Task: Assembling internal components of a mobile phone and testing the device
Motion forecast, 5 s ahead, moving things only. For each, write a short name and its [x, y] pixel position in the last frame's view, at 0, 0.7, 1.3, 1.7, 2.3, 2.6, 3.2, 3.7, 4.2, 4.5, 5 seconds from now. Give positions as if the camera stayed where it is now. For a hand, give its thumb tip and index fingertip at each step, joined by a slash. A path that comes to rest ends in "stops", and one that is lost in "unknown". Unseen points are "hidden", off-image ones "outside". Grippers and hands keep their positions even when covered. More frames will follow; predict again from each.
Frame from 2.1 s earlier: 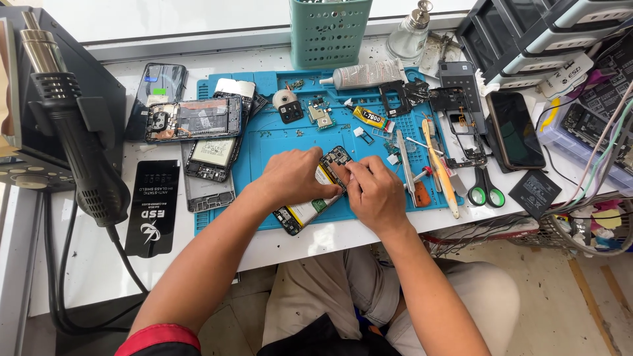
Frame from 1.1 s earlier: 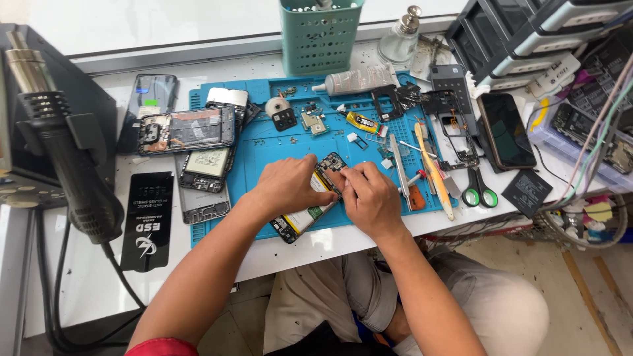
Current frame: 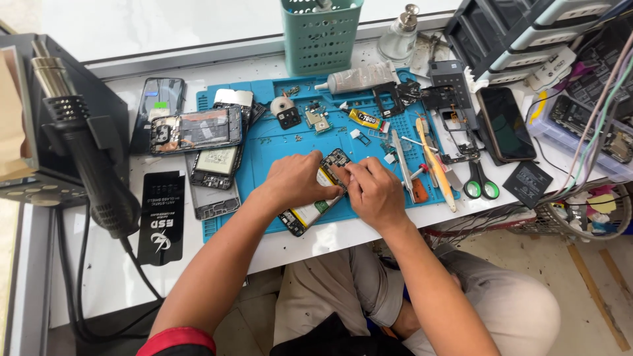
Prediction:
opened smartphone with exposed battery: [315, 192] [316, 191] [316, 192] [317, 192] [336, 191] [339, 198] [336, 201] stops
left hand: [339, 190]/[316, 170] [340, 188]/[317, 170] [338, 188]/[317, 171] [338, 189]/[321, 169] [357, 195]/[342, 173] [356, 202]/[346, 179] [359, 203]/[346, 187] [358, 203]/[344, 190] stops
right hand: [356, 173]/[348, 167] [355, 173]/[347, 167] [353, 173]/[347, 167] [355, 171]/[348, 166] [375, 166]/[369, 155] [369, 175]/[368, 168] [369, 181]/[365, 172] [367, 182]/[364, 173] [369, 182]/[365, 175] stops

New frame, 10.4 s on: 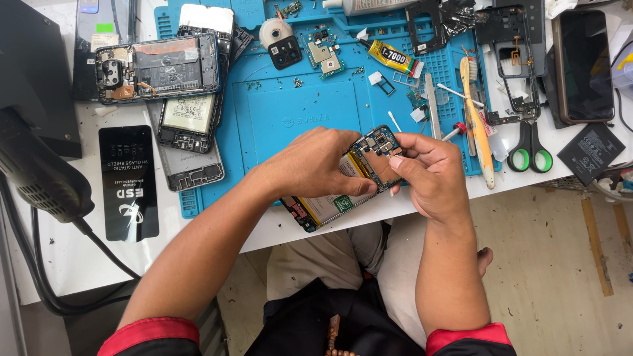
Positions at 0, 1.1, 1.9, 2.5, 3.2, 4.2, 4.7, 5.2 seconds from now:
opened smartphone with exposed battery: [343, 178] [343, 178] [341, 181] [339, 182] [339, 182] [338, 182] [338, 179] [335, 134]
left hand: [373, 187]/[358, 164] [374, 188]/[357, 166] [373, 187]/[353, 168] [372, 189]/[355, 169] [372, 189]/[353, 169] [372, 188]/[354, 170] [373, 184]/[355, 167] [362, 125]/[346, 114]
right hand: [390, 160]/[385, 143] [392, 159]/[387, 145] [391, 154]/[383, 143] [387, 159]/[382, 145] [390, 158]/[386, 147] [385, 154]/[383, 146] [387, 146]/[384, 141] [374, 165]/[358, 144]

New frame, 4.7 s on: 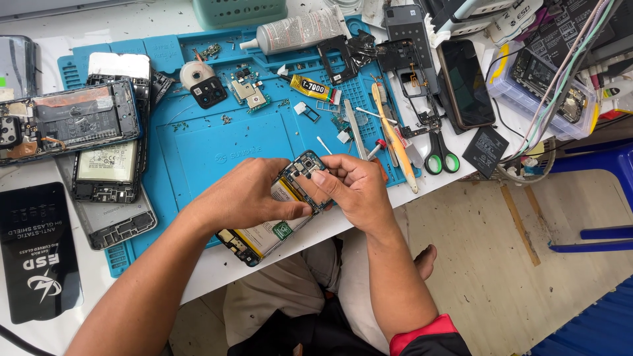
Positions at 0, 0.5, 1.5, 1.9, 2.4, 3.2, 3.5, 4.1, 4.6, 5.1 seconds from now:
opened smartphone with exposed battery: [277, 208] [265, 166] [262, 165] [264, 164] [266, 164] [267, 167] [261, 164] [265, 164] [263, 168] [261, 171]
left hand: [309, 208]/[291, 194] [288, 155]/[273, 146] [283, 142]/[269, 142] [280, 138]/[270, 141] [281, 140]/[270, 137] [286, 150]/[259, 141] [279, 143]/[262, 130] [284, 145]/[266, 131] [276, 151]/[266, 134] [274, 150]/[266, 134]
right hand: [318, 170]/[315, 165] [306, 190]/[290, 172] [266, 209]/[270, 179] [269, 209]/[272, 180] [268, 209]/[272, 183] [270, 210]/[273, 186] [258, 217]/[269, 181] [264, 209]/[268, 180] [261, 211]/[266, 179] [260, 215]/[265, 181]

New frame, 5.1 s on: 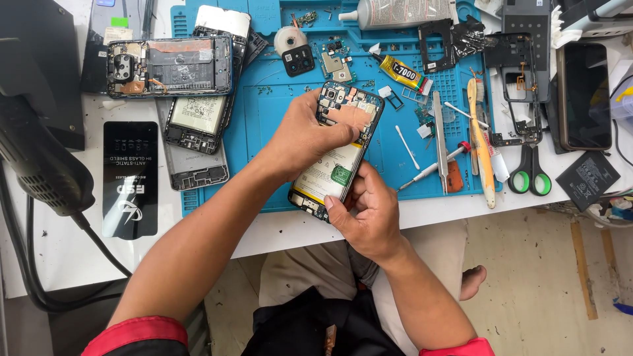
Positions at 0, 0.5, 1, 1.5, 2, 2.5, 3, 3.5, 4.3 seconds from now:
opened smartphone with exposed battery: [336, 152] [336, 153] [340, 149] [346, 146] [352, 151] [334, 187] [325, 202] [310, 226] [314, 236]
left hand: [355, 134]/[349, 115] [355, 132]/[348, 115] [359, 129]/[354, 114] [353, 107]/[348, 111] [321, 89]/[343, 76] [306, 103]/[334, 107] [304, 108]/[318, 131] [338, 128]/[346, 163] [368, 158]/[347, 183]
right hand: [327, 196]/[338, 163] [327, 196]/[338, 163] [337, 187]/[342, 156] [355, 185]/[357, 150] [373, 188]/[362, 148] [360, 201]/[330, 178] [345, 214]/[308, 190] [335, 229]/[304, 188] [333, 228]/[322, 173]

